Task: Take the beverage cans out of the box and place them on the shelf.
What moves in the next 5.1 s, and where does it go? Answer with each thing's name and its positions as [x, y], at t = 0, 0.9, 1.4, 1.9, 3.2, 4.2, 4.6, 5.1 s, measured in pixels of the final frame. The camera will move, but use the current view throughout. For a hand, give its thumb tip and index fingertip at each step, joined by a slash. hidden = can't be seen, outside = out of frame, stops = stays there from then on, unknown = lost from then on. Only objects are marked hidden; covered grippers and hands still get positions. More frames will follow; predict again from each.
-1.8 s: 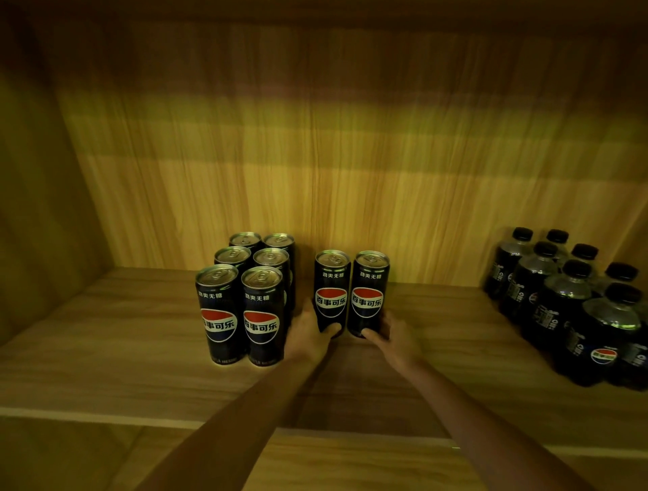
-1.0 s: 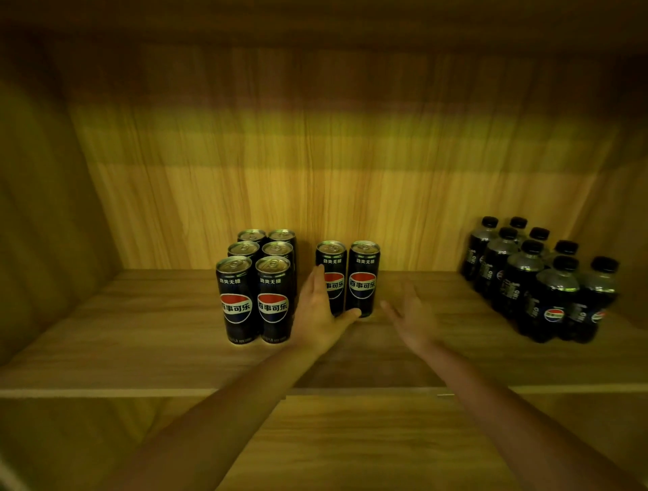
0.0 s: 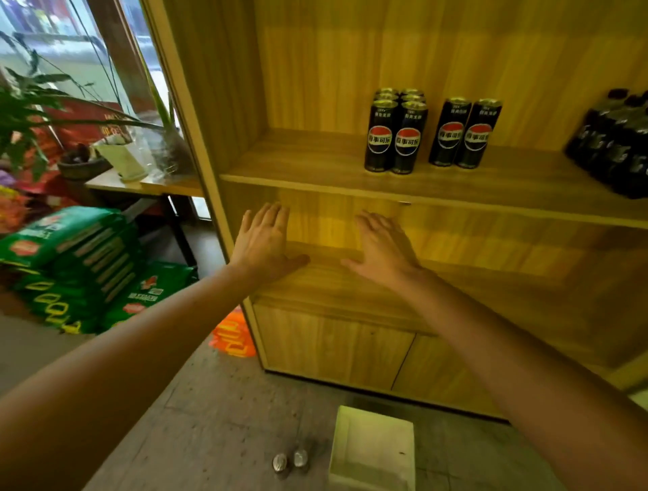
black Pepsi can: [280, 465] [280, 465] [279, 463] [276, 454] [398, 195] [468, 131] [467, 130] [461, 138]
black Pepsi can: [301, 461] [301, 461] [301, 460] [302, 453] [458, 211] [496, 133] [492, 136] [484, 146]
left hand: [307, 257]/[282, 203] [271, 436]/[264, 400] [287, 480]/[279, 446] [284, 462]/[277, 442] [433, 193]/[429, 163] [472, 136]/[455, 121] [472, 136]/[455, 119] [459, 169]/[438, 149]
right hand: [335, 261]/[351, 216] [293, 442]/[305, 412] [293, 471]/[303, 439] [294, 461]/[305, 440] [457, 178]/[483, 169] [485, 120]/[497, 115] [481, 124]/[493, 119] [468, 166]/[488, 153]

